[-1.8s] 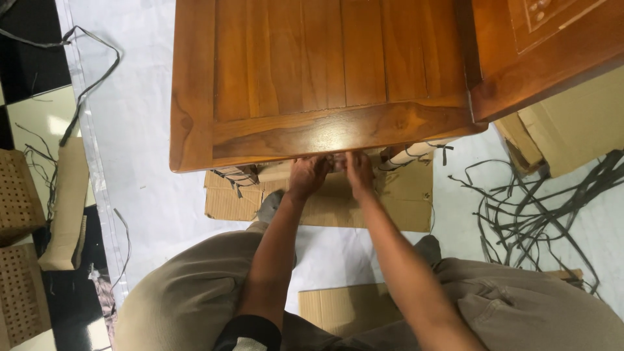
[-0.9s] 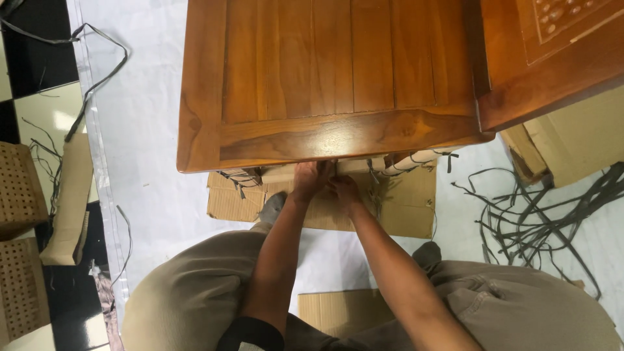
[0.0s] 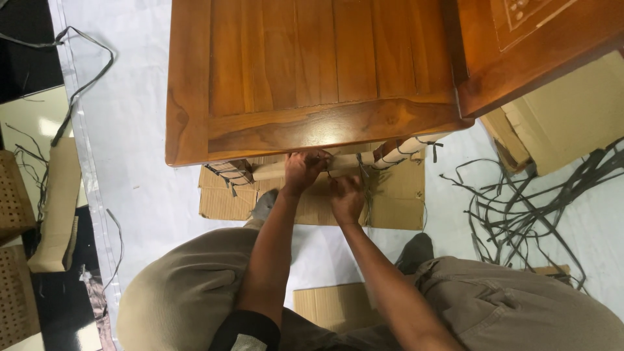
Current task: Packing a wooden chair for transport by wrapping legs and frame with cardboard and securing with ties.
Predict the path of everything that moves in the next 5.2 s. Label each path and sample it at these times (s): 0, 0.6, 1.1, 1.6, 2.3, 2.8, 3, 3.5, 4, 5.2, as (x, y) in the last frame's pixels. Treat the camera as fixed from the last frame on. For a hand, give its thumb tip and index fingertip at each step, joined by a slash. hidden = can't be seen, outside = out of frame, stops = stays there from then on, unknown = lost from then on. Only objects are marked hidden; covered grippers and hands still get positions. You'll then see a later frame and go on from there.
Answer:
left hand: (330, 163)/(328, 160) (328, 156)/(322, 155) (331, 162)/(327, 163) (331, 167)/(328, 166) (327, 165)/(326, 163) (332, 166)/(327, 164) (332, 165)/(328, 164) (326, 164)/(325, 163) (314, 159)/(316, 156) (321, 154)/(315, 155)
right hand: (329, 180)/(331, 182) (328, 180)/(329, 178) (330, 175)/(327, 172) (332, 168)/(332, 166) (330, 173)/(328, 167) (332, 169)/(333, 168) (330, 167)/(334, 169) (330, 169)/(331, 168) (329, 176)/(329, 175) (330, 179)/(330, 175)

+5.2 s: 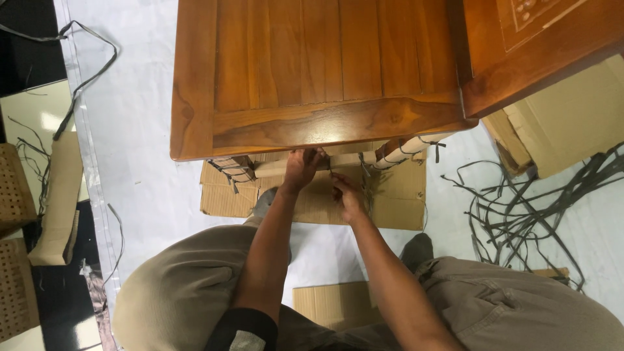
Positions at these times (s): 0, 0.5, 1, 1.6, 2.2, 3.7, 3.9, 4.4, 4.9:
left hand: (325, 154)/(318, 155) (332, 166)/(329, 164) (333, 167)/(330, 166) (329, 167)/(333, 163) (329, 168)/(331, 164) (328, 165)/(328, 162) (327, 162)/(328, 160) (326, 161)/(327, 161) (325, 153)/(324, 157)

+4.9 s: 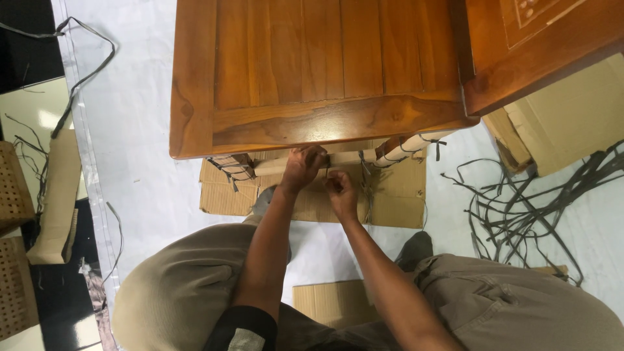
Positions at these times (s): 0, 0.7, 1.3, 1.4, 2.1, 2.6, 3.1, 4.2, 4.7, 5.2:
short black tie strip: hidden hidden hidden hidden hidden hidden hidden (422, 243) (387, 204) (319, 195)
left hand: (325, 154)/(324, 157) (324, 155)/(323, 150) (340, 210)/(335, 209) (336, 220)/(336, 218) (357, 247)/(355, 240) (399, 264)/(395, 258) (391, 263)/(391, 258) (422, 235)/(420, 241) (392, 201)/(390, 203) (326, 197)/(323, 193)
right hand: (326, 180)/(329, 175) (333, 200)/(336, 199) (348, 219)/(349, 215) (349, 221)/(350, 218) (361, 232)/(359, 230) (398, 253)/(395, 251) (434, 259)/(442, 256) (430, 223)/(433, 219) (392, 205)/(390, 206) (329, 202)/(327, 209)

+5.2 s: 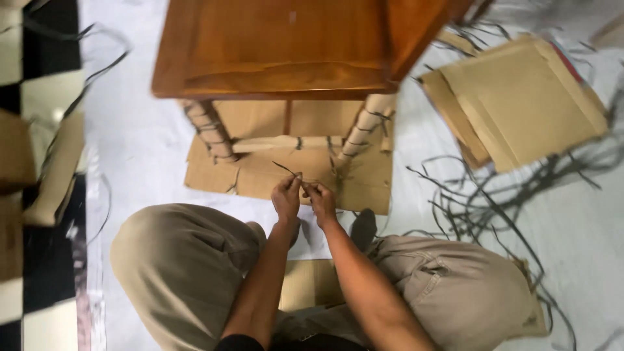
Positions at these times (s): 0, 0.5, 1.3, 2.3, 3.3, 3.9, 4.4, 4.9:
short black tie strip: (295, 176) (299, 181) (280, 185) (279, 152) (287, 143) (294, 155) (290, 158) (286, 150)
left hand: (301, 176)/(299, 175) (264, 153)/(266, 146) (275, 149)/(275, 148) (276, 136)/(278, 137) (281, 138)/(282, 143) (286, 148)/(283, 147) (286, 152)/(287, 148) (286, 140)/(282, 138)
right hand: (305, 184)/(304, 191) (307, 190)/(307, 193) (281, 161)/(285, 163) (277, 159)/(277, 160) (295, 125)/(293, 134) (302, 158)/(296, 162) (287, 164)/(286, 166) (282, 162)/(284, 160)

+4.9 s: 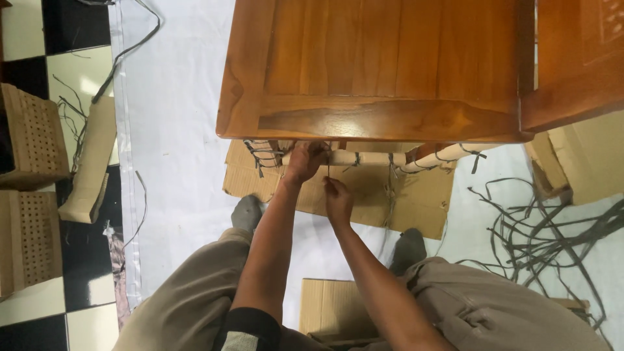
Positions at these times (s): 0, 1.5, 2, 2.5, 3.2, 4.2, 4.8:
right hand: (324, 182)/(325, 179) (333, 160)/(332, 161) (336, 161)/(341, 161) (331, 165)/(332, 161) (335, 160)/(335, 163) (332, 173)/(334, 171) (335, 168)/(335, 166)

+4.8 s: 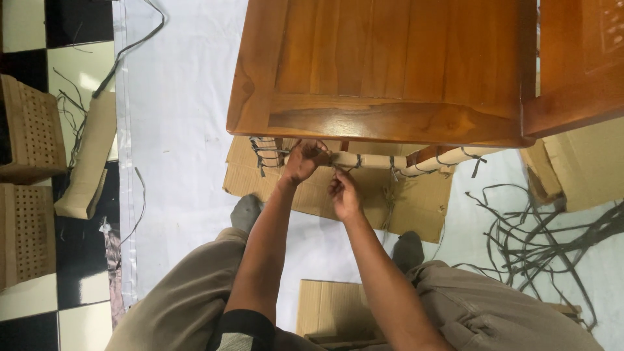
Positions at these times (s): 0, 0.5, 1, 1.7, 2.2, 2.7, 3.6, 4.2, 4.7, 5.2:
right hand: (336, 170)/(336, 168) (326, 168)/(329, 164) (333, 167)/(334, 165) (334, 164)/(335, 162) (335, 166)/(337, 165) (329, 167)/(332, 161) (331, 168)/(331, 164) (328, 169)/(330, 166) (327, 173)/(330, 172) (327, 181)/(330, 182)

